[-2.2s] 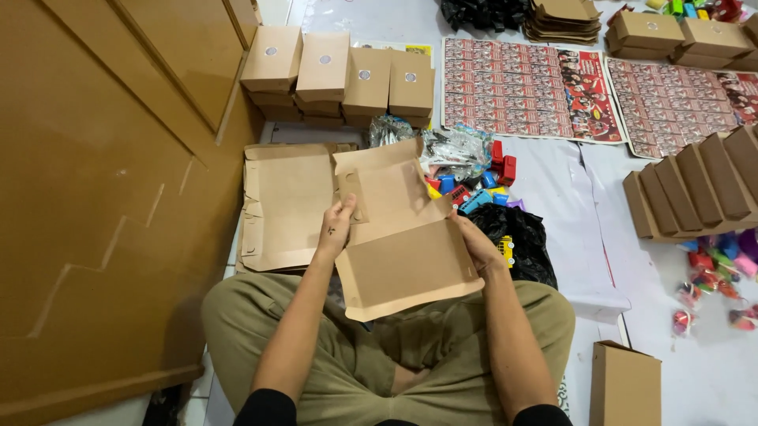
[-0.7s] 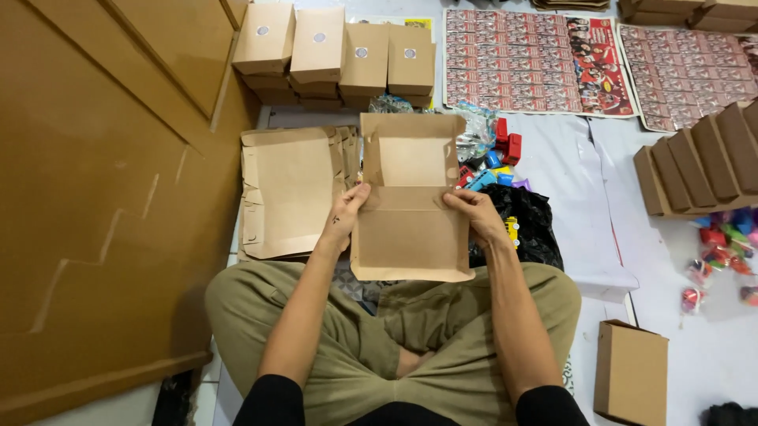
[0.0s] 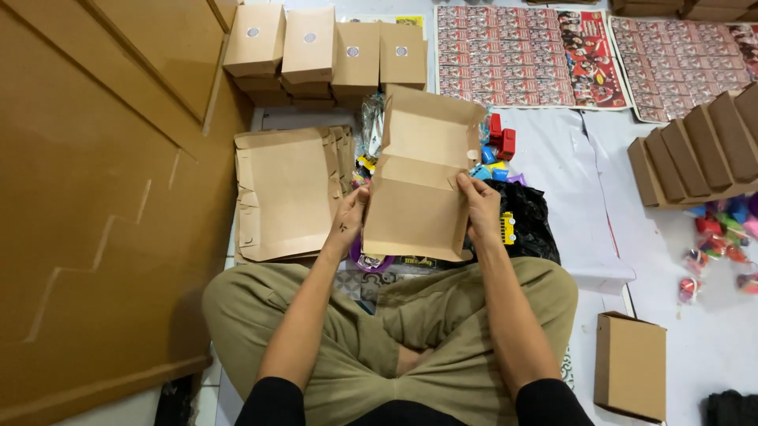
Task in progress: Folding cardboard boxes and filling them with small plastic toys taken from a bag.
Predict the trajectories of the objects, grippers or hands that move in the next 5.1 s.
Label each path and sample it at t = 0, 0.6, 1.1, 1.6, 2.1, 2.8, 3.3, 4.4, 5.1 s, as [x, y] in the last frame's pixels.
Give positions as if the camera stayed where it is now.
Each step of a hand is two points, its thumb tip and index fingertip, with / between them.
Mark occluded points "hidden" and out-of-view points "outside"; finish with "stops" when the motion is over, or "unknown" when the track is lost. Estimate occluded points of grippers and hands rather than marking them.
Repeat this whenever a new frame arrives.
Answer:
brown cardboard clamshell box blank: [423, 176] [391, 162] [395, 171] [427, 168] [421, 167] [388, 147] [391, 146] [423, 223] [407, 256]
left hand: [367, 189]/[382, 186] [341, 178]/[347, 176] [358, 186]/[357, 170] [358, 189]/[357, 161] [366, 188]/[378, 184] [329, 179]/[346, 190] [345, 179]/[340, 171] [325, 190]/[362, 173] [361, 202]/[365, 175]
right hand: [461, 175]/[462, 179] [440, 189]/[433, 190] [440, 190]/[435, 191] [471, 175]/[465, 171] [469, 176]/[460, 170] [437, 186]/[451, 167] [432, 189]/[423, 184] [481, 172]/[477, 165] [395, 197]/[388, 176]

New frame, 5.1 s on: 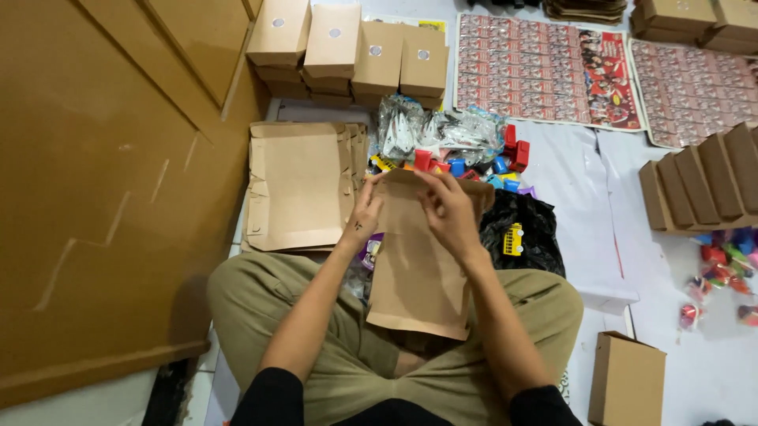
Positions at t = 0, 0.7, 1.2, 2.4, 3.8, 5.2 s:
brown cardboard clamshell box blank: [423, 254] [424, 258] [428, 262] [426, 255] [429, 239] [415, 224]
left hand: [381, 197]/[387, 170] [396, 205]/[405, 197] [415, 217]/[415, 217] [388, 186]/[392, 181] [392, 172]/[393, 172] [404, 181]/[399, 183]
right hand: [418, 195]/[413, 173] [429, 196]/[417, 186] [428, 193]/[429, 189] [407, 183]/[409, 179] [407, 172]/[405, 171] [420, 184]/[417, 185]

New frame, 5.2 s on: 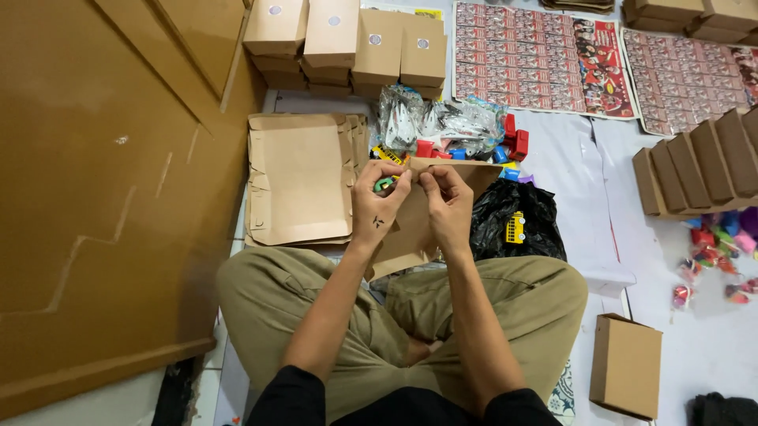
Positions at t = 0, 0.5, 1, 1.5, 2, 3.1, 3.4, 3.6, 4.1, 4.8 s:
brown cardboard clamshell box blank: [420, 215] [417, 209] [419, 205] [423, 201] [462, 199] [456, 193] [457, 195] [457, 195] [453, 199] [412, 216]
left hand: [410, 172]/[404, 174] [407, 169]/[401, 172] [413, 172]/[409, 173] [415, 172]/[412, 171] [398, 168]/[400, 163] [378, 168]/[390, 157] [381, 169]/[390, 158] [379, 169]/[388, 158] [373, 168]/[383, 160] [340, 143]/[362, 154]
right hand: [424, 174]/[421, 176] [420, 174]/[417, 175] [425, 176]/[425, 172] [427, 174]/[427, 170] [410, 169]/[414, 163] [394, 176]/[392, 167] [395, 173]/[404, 164] [385, 176]/[394, 161] [378, 182]/[384, 180] [441, 177]/[483, 144]

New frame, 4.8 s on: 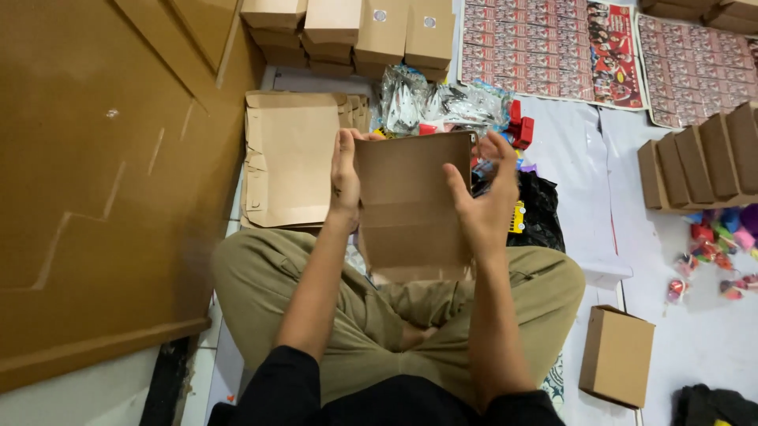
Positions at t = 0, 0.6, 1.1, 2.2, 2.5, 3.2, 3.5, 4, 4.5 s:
brown cardboard clamshell box blank: [415, 206] [404, 232] [413, 241] [394, 209] [393, 207] [386, 210] [379, 209] [375, 202] [373, 200]
left hand: [342, 129]/[365, 141] [447, 181]/[437, 143] [415, 168]/[418, 168] [436, 174]/[429, 173] [435, 175]/[430, 174] [428, 176]/[424, 174] [420, 168]/[423, 163] [426, 173]/[428, 167] [432, 174]/[430, 168]
right hand: [446, 166]/[490, 133] [433, 176]/[435, 168] [425, 188]/[427, 180] [444, 172]/[445, 169] [440, 173]/[441, 169] [433, 174]/[434, 169] [433, 171]/[430, 168] [437, 174]/[437, 173] [439, 180]/[439, 178]

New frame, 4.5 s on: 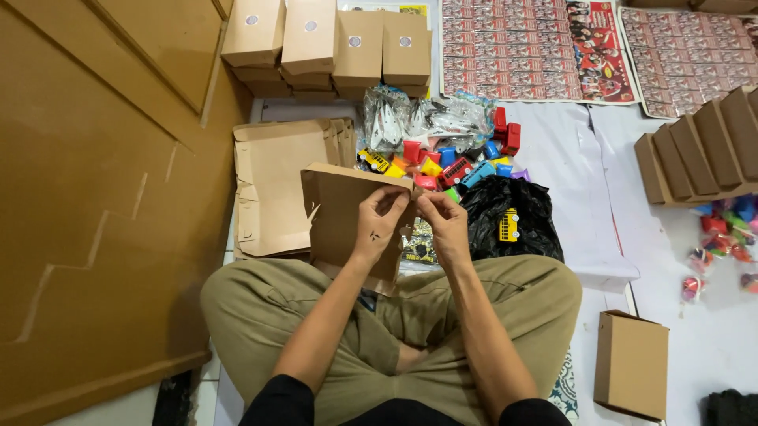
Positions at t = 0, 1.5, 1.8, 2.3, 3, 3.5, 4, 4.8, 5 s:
brown cardboard clamshell box blank: [355, 226] [363, 235] [362, 231] [372, 235] [347, 235] [379, 174] [459, 167] [422, 186] [421, 191]
left hand: [410, 196]/[409, 190] [409, 197]/[408, 192] [412, 201]/[411, 195] [423, 203]/[410, 191] [406, 195]/[394, 195] [407, 206]/[421, 208] [403, 195]/[367, 163] [378, 190]/[377, 175] [383, 194]/[373, 175]
right hand: [420, 200]/[420, 198] [408, 212]/[409, 200] [414, 208]/[413, 199] [408, 213]/[402, 199] [391, 227]/[409, 213] [467, 209]/[444, 169] [472, 194]/[476, 179] [469, 193]/[470, 178] [453, 194]/[455, 177]

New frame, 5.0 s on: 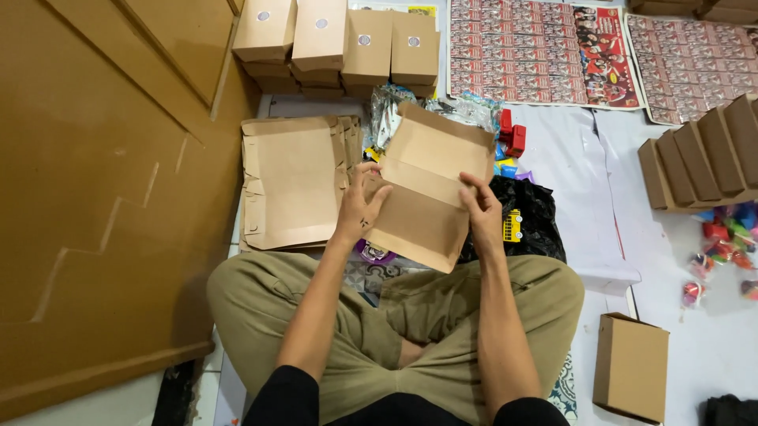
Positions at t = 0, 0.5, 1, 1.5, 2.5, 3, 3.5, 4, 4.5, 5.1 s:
brown cardboard clamshell box blank: [429, 187] [425, 193] [415, 218] [412, 202] [436, 204] [432, 197] [415, 198] [408, 197] stops
left hand: [391, 188]/[381, 170] [398, 194]/[389, 162] [390, 193]/[392, 181] [377, 183]/[374, 173] [393, 197]/[398, 178] [391, 203]/[388, 202] [369, 210]/[370, 192] [368, 213]/[367, 181] [370, 204]/[363, 177] [372, 200]/[359, 178]
right hand: [460, 191]/[462, 174] [444, 203]/[457, 180] [438, 203]/[447, 192] [449, 196]/[474, 164] [401, 182]/[405, 167] [396, 197]/[402, 189] [375, 203]/[376, 200] [409, 188]/[417, 175] [434, 200]/[441, 181] [429, 200]/[439, 180]

